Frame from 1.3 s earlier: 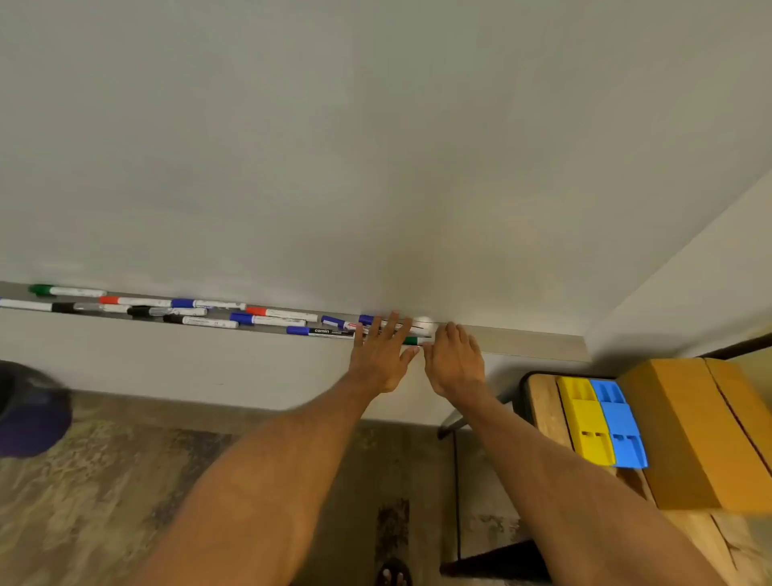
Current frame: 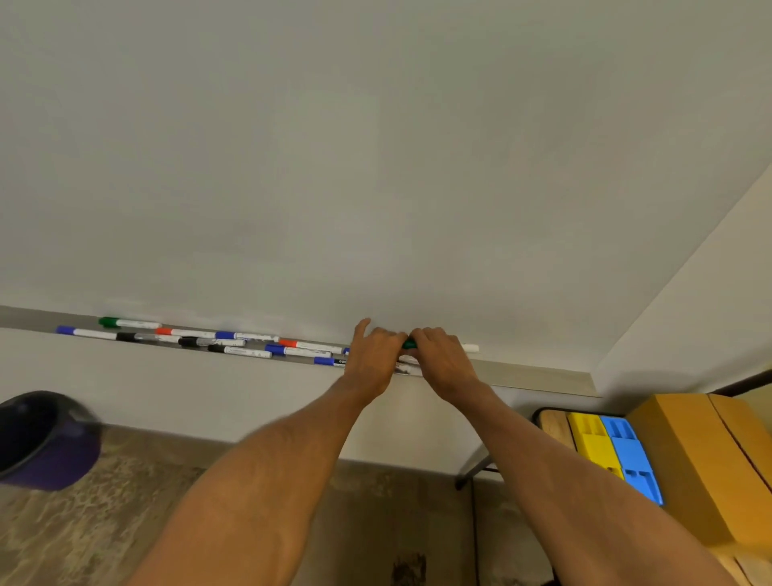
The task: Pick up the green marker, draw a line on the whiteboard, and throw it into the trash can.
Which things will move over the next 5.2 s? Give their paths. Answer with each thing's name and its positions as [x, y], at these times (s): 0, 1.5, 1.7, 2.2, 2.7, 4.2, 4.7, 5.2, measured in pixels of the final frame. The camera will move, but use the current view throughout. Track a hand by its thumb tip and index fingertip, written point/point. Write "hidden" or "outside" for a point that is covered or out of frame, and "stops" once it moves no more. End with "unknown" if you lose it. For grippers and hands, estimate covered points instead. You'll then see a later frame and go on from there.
green marker: [439, 346] [420, 54] outside outside outside [355, 118] [147, 239] [8, 355]
left hand: [400, 346]/[403, 337] [346, 90]/[345, 38] outside outside outside [277, 101]/[279, 53] [115, 268]/[110, 235] outside
right hand: [413, 350]/[410, 342] [422, 72]/[422, 13] outside outside outside [350, 149]/[330, 82] [164, 254]/[125, 218] [12, 361]/outside

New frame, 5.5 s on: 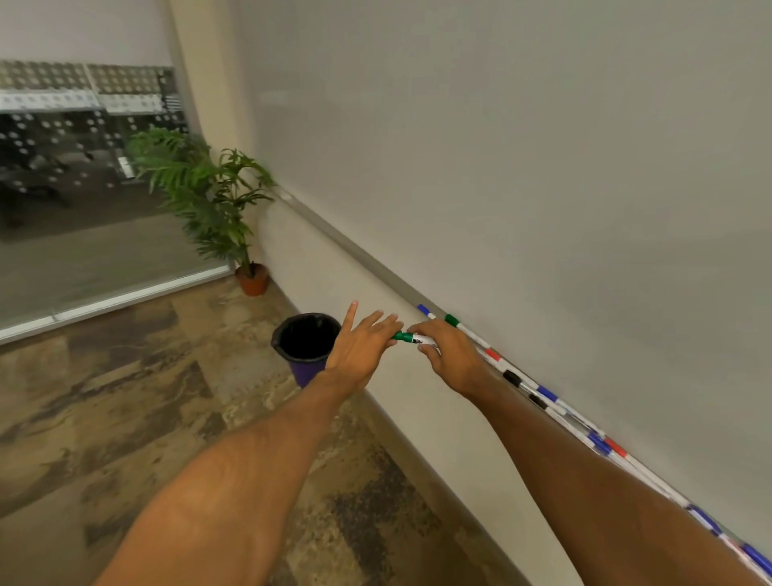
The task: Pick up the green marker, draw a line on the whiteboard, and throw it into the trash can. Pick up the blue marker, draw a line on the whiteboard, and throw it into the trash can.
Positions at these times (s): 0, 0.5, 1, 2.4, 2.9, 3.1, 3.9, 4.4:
green marker: [427, 341] [369, 327] [329, 318] [315, 346] [318, 359] [314, 370] stops
left hand: [392, 335]/[401, 316] [336, 312]/[337, 315] [308, 284]/[307, 285] [286, 303]/[278, 293] [289, 313]/[283, 305] [289, 311]/[282, 303] [273, 253]/[268, 245] [276, 214]/[274, 201]
right hand: [420, 345]/[410, 332] [355, 312]/[345, 310] [322, 290]/[313, 285] [294, 297]/[291, 295] [303, 307]/[299, 306] [305, 306]/[300, 305] [276, 257]/[286, 257] [280, 217]/[297, 208]

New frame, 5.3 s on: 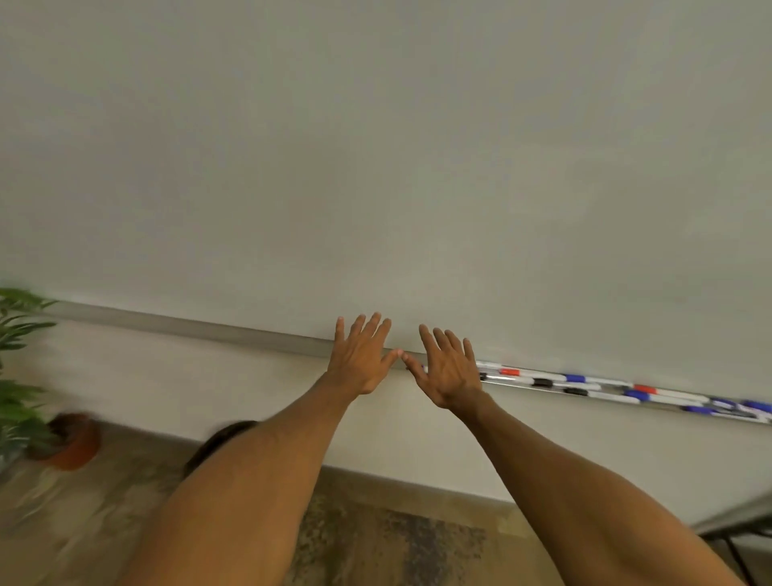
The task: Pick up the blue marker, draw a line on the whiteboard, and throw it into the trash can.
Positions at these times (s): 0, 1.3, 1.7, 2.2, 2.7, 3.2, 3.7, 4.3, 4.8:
left hand: [408, 349]/[394, 316] outside outside outside/[770, 395] outside outside outside outside outside
right hand: [414, 355]/[433, 326] outside outside outside outside outside outside outside outside

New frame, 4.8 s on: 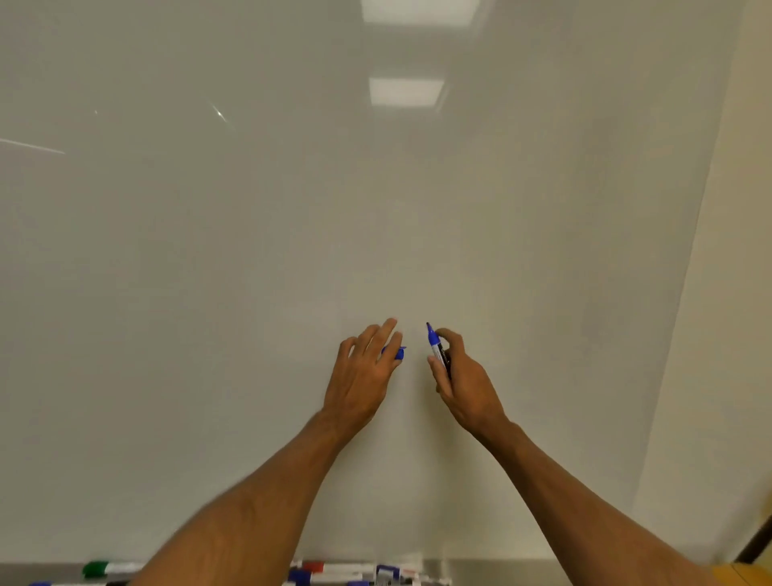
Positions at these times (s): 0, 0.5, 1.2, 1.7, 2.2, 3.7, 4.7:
blue marker with black label: [439, 353] [479, 229] [479, 238] [489, 304] [463, 332] outside outside
left hand: [392, 361]/[394, 331] [426, 224]/[432, 184] [422, 214]/[423, 184] [421, 218]/[424, 188] [401, 247]/[412, 218] outside outside
right hand: [432, 351]/[433, 331] [479, 230]/[484, 203] [468, 224]/[472, 219] [485, 284]/[485, 285] [450, 319]/[456, 304] outside outside

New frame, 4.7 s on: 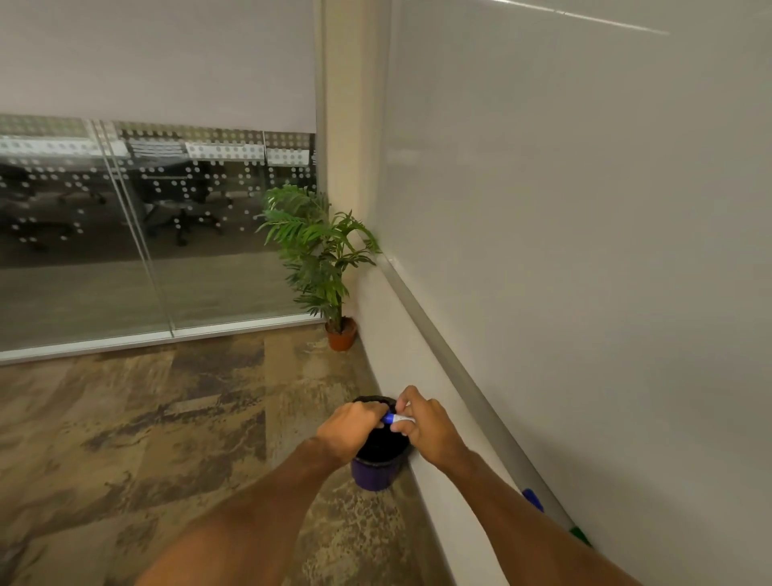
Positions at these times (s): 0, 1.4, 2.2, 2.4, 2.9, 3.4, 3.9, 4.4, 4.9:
blue marker with black label: [404, 419] [382, 427] [374, 465] [374, 465] [374, 465] [374, 465] [374, 465] hidden hidden
left hand: [378, 418]/[381, 422] [357, 389]/[351, 369] [348, 406]/[345, 391] [351, 397]/[348, 383] [351, 350]/[346, 338] [360, 316]/[357, 301] [399, 333]/[404, 313] [481, 432]/[496, 395] outside
right hand: [393, 420]/[400, 409] [373, 385]/[368, 380] [373, 405]/[369, 402] [369, 395]/[369, 392] [356, 354]/[366, 353] [361, 319]/[382, 315] [403, 335]/[437, 331] [479, 433]/[533, 437] outside

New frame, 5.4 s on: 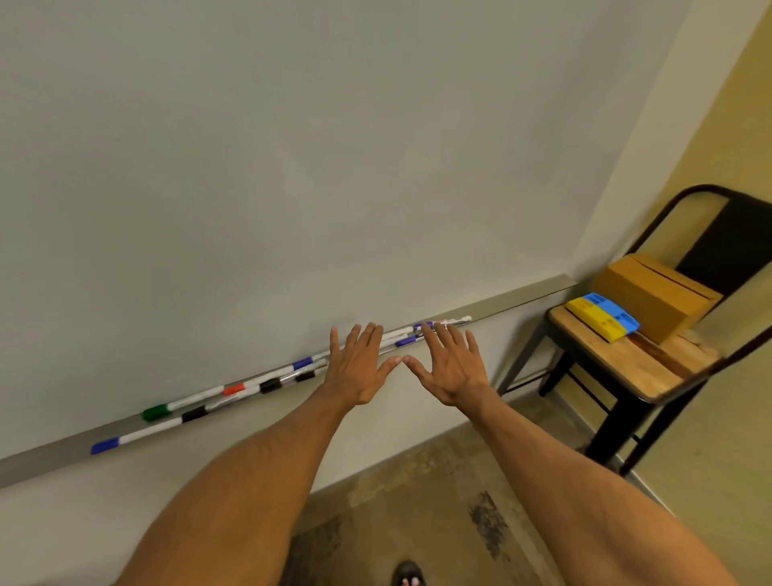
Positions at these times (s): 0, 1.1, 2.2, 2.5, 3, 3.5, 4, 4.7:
blue marker with white barrel: [444, 323] [444, 323] [452, 307] [461, 297] [471, 269] [483, 117] outside outside
left hand: [398, 355]/[380, 323] [447, 327]/[422, 312] [441, 313]/[435, 309] [448, 302]/[440, 300] [434, 279]/[425, 273] [454, 112]/[447, 86] outside outside
right hand: [407, 354]/[425, 321] [459, 323]/[450, 304] [461, 313]/[456, 300] [456, 303]/[445, 299] [450, 267]/[444, 257] [489, 107]/[483, 84] outside outside

